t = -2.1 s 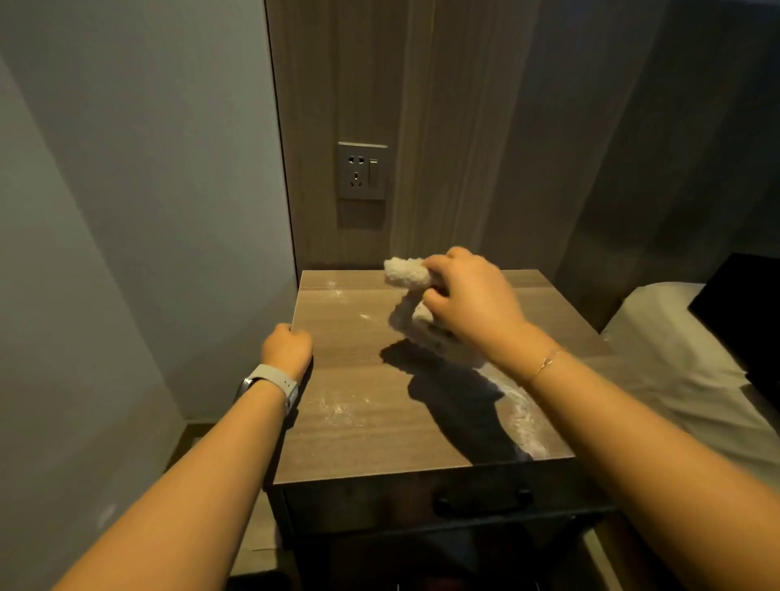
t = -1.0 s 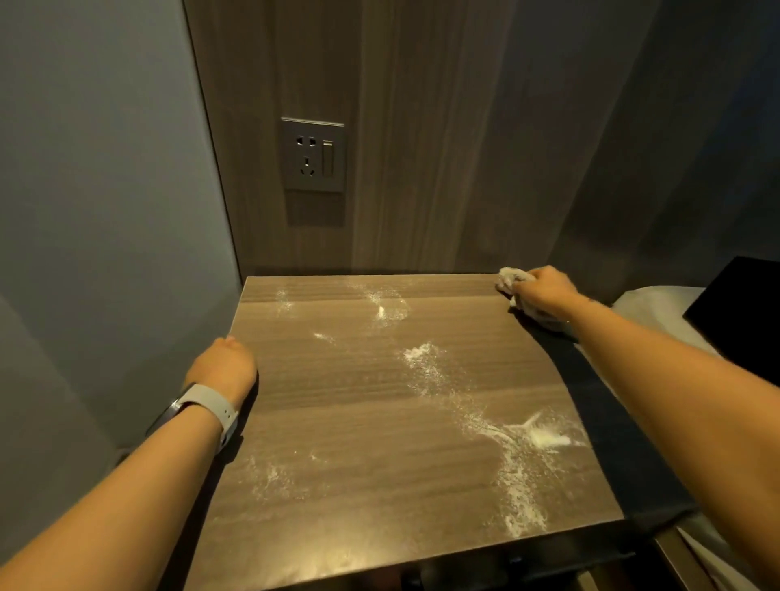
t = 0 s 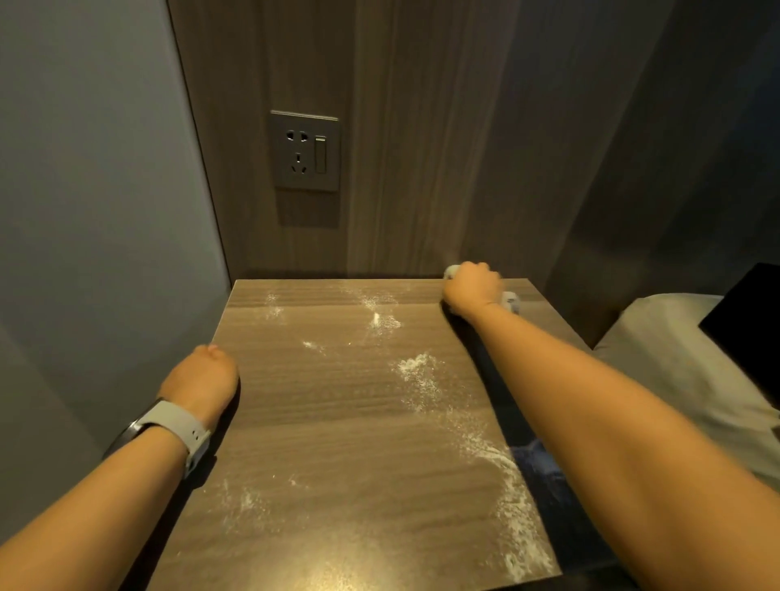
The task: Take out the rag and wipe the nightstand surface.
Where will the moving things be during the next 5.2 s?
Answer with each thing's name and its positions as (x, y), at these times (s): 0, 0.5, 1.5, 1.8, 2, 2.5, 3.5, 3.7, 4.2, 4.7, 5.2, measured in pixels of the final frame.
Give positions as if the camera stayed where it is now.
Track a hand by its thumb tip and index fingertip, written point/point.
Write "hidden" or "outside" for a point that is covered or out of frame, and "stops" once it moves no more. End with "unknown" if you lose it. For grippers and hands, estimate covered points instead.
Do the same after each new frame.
light gray rag: (505, 300) (438, 278) (369, 278) (395, 295) (357, 289) (308, 339) (250, 315) (260, 370) (240, 355) (423, 306) (390, 381)
left hand: (201, 352)/(209, 366) (206, 344)/(211, 358) (205, 347)/(215, 359) (206, 348)/(218, 362) (204, 350)/(219, 364) (203, 368)/(224, 363) (197, 364)/(216, 370) (189, 366)/(223, 356) (202, 369)/(230, 364) (202, 377)/(213, 388) (201, 377)/(205, 379)
right hand: (457, 286)/(464, 282) (444, 283)/(454, 283) (374, 284)/(377, 283) (333, 286)/(336, 277) (298, 286)/(291, 275) (278, 330)/(275, 340) (248, 314)/(239, 306) (239, 377)/(242, 387) (245, 357)/(231, 354) (398, 285)/(385, 289) (392, 384)/(388, 387)

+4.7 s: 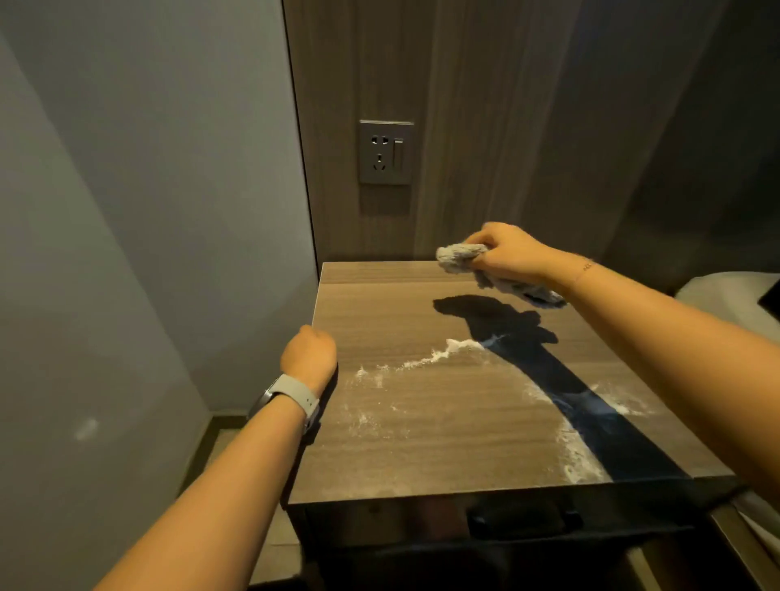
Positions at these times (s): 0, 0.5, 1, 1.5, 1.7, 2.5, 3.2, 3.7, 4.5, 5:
light gray rag: (490, 278) (461, 340) (457, 290) (405, 294) (372, 316) (349, 378) (341, 357) (323, 410) (301, 429) (443, 422)
left hand: (312, 335)/(317, 345) (311, 335)/(310, 339) (305, 342)/(311, 346) (320, 337)/(301, 332) (318, 338)/(299, 335) (305, 373)/(324, 364) (302, 408)/(315, 401) (299, 418)/(314, 414) (300, 422)/(313, 421) (289, 410)/(306, 406)
right hand: (468, 261)/(457, 265) (463, 343)/(459, 345) (465, 298)/(463, 301) (402, 285)/(393, 288) (377, 316)/(366, 314) (341, 376)/(340, 386) (348, 360)/(327, 358) (318, 413)/(320, 396) (310, 431)/(316, 412) (453, 421)/(450, 403)

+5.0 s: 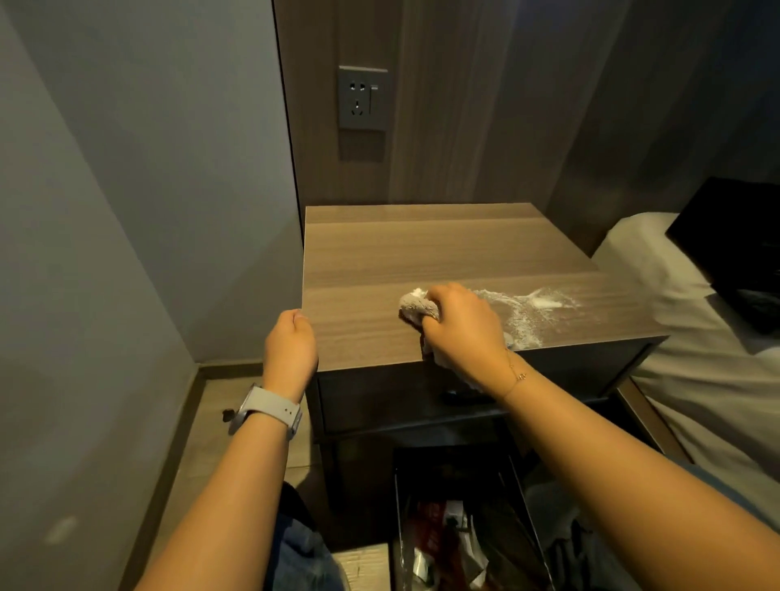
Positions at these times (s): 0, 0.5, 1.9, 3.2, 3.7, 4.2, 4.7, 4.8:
light gray rag: (423, 314) (586, 276) (592, 261) (537, 280) (508, 348) (453, 264) (508, 317) (487, 286)
left hand: (296, 315)/(307, 316) (330, 285)/(314, 276) (355, 283)/(349, 273) (313, 309)/(299, 296) stops
right hand: (431, 311)/(428, 301) (577, 253)/(572, 245) (593, 249)/(578, 252) (529, 264)/(523, 275) (518, 347)/(492, 338) (459, 262)/(447, 257) (491, 301)/(475, 303) (468, 266)/(455, 268)

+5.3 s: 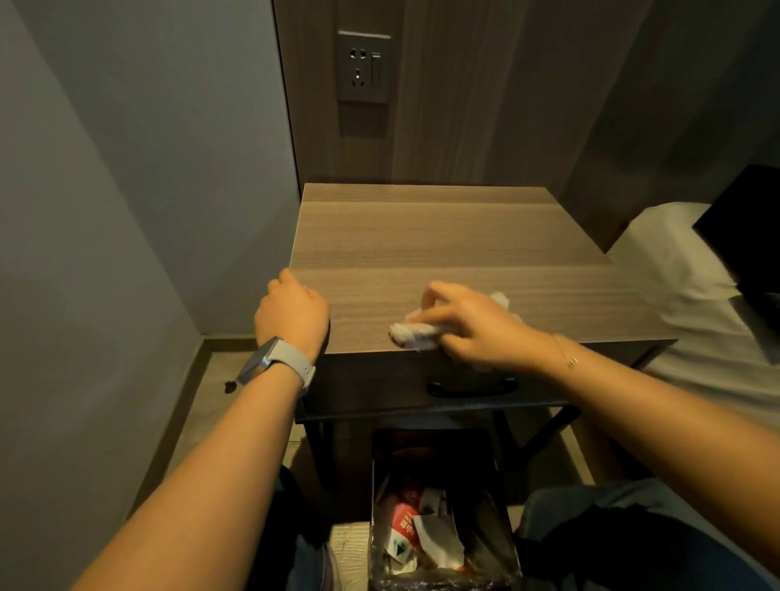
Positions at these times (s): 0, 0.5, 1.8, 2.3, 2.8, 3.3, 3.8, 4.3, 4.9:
light gray rag: (427, 334) (404, 252) (415, 370) (449, 332) (566, 302) (560, 253) (497, 240) (478, 206) (530, 206)
left hand: (295, 286)/(287, 274) (295, 287)/(290, 277) (284, 328)/(298, 323) (272, 325)/(271, 306) (387, 289)/(388, 274) (388, 227)/(388, 222) (387, 225)/(386, 217) (388, 225)/(386, 214) (386, 224)/(384, 211)
right hand: (437, 333)/(407, 327) (407, 250)/(396, 246) (427, 402)/(389, 374) (454, 362)/(424, 333) (578, 310)/(564, 293) (549, 216)/(536, 209) (471, 226)/(462, 227) (444, 181)/(445, 181) (489, 180)/(497, 179)

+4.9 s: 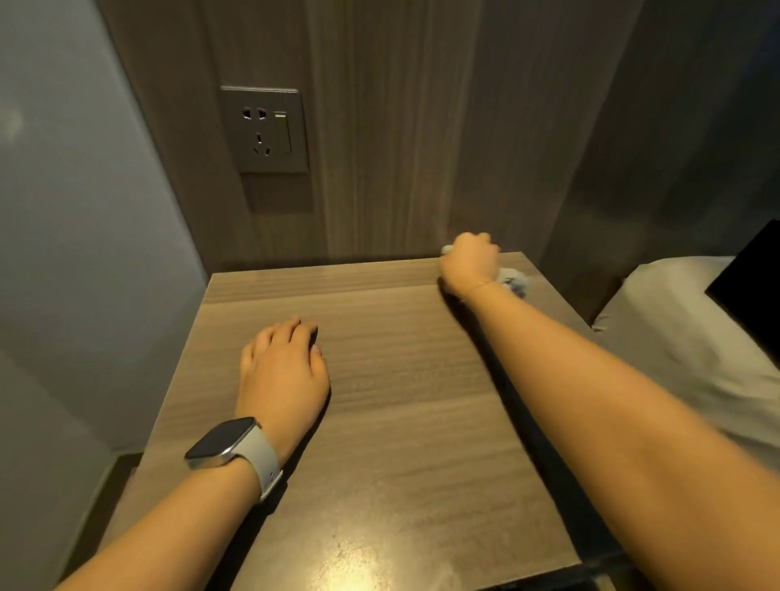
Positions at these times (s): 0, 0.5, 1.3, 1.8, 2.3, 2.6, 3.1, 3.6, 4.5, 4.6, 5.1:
light gray rag: (508, 281) (403, 280) (239, 422) (235, 478) (487, 407) (476, 494) (447, 460) (637, 434) (265, 439) (300, 465) (300, 465)
left hand: (312, 340)/(312, 316) (165, 381)/(169, 364) (111, 505)/(146, 481) (93, 545)/(145, 517) (126, 528)/(121, 492) (131, 519)/(128, 487) (126, 518)/(127, 488) (130, 514)/(126, 487) (107, 550)/(99, 487) outside/(108, 510) outside
right hand: (454, 253)/(464, 249) (330, 262)/(340, 260) (179, 464)/(128, 462) (166, 560)/(102, 562) (482, 426)/(461, 410) (490, 583)/(439, 559) (489, 570)/(446, 518) (708, 537)/(694, 479) (152, 549)/(178, 450) outside/(187, 582) outside

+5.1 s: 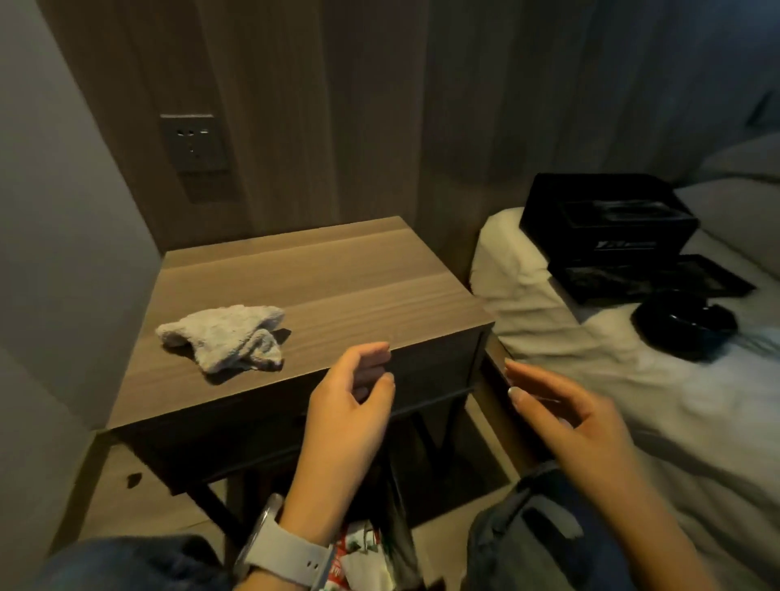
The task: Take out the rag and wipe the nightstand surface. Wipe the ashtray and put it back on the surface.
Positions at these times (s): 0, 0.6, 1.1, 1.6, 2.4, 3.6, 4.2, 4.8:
light gray rag: (225, 338) (225, 338) (225, 338) (225, 338) (225, 338) (257, 334) (267, 276) (317, 341)
dark teal ashtray: (682, 325) (682, 325) (664, 332) (526, 317) (239, 301) (126, 354) (137, 349) (185, 340)
coiled white cable: (756, 345) (756, 345) (756, 328) (630, 301) (357, 288) (218, 350) (218, 350) hidden
left hand: (390, 374)/(397, 343) (650, 311)/(631, 307) (670, 320)/(665, 330) (527, 301)/(528, 308) (189, 276)/(216, 278) (30, 351)/(70, 347) (39, 347)/(80, 347) (94, 335)/(129, 334)
right hand: (510, 396)/(507, 358) (761, 329)/(748, 322) (739, 326)/(734, 338) (625, 317)/(619, 313) (370, 302)/(368, 274) (235, 334)/(237, 320) (244, 211)/(266, 233) (301, 314)/(304, 303)

